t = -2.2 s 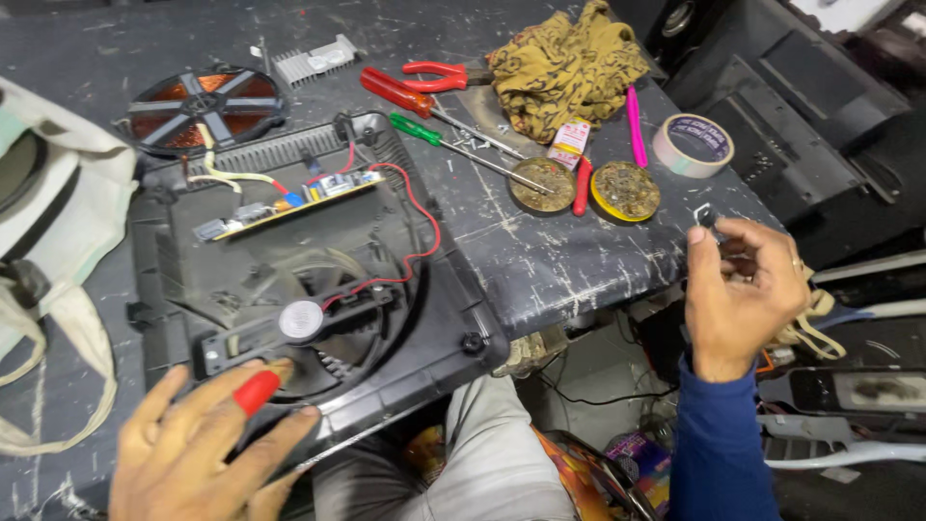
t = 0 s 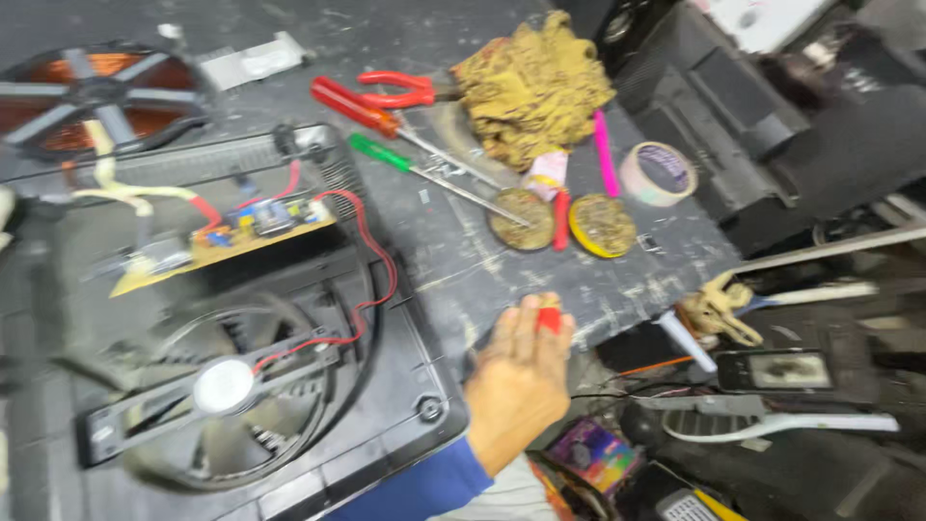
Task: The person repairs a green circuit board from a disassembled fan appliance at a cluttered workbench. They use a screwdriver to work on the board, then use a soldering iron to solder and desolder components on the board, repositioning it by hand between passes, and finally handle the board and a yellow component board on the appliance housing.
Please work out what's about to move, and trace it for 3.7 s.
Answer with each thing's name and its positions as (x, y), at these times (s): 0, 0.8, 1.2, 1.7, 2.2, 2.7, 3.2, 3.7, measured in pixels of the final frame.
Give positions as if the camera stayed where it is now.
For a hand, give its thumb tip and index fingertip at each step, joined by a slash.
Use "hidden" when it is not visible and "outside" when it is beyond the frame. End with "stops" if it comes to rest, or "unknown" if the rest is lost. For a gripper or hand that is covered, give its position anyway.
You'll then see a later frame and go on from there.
clear plastic compartment box: hidden (467, 234) (270, 385) (276, 388) outside outside outside (264, 355)
small black transistor: hidden hidden hidden hidden outside outside (220, 483) (546, 290)
left hand: (537, 368)/(551, 318) outside outside outside unknown

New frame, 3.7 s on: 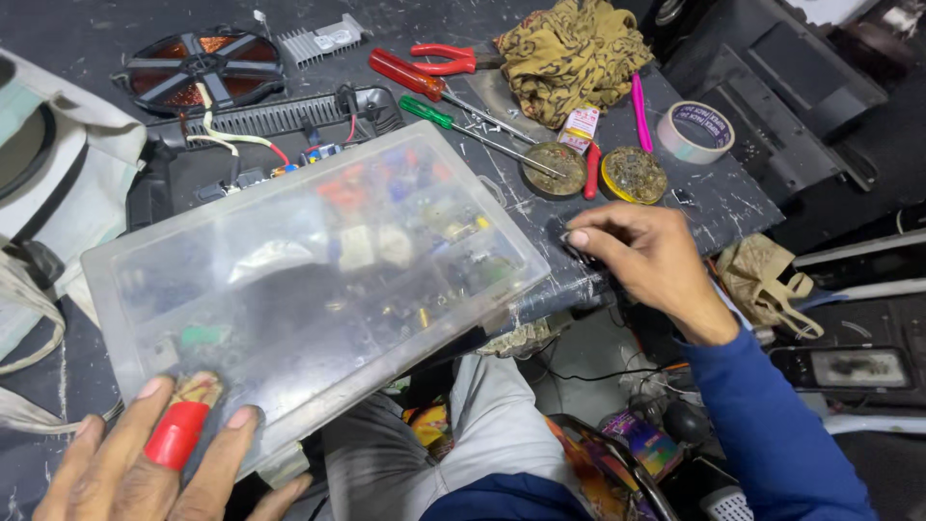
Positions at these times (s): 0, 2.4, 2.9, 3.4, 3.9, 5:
green and yellow circuit board: (278, 171) (278, 171) (278, 171) (316, 116) (347, 75) (342, 197)
small black transistor: (573, 245) (603, 249) hidden hidden hidden hidden

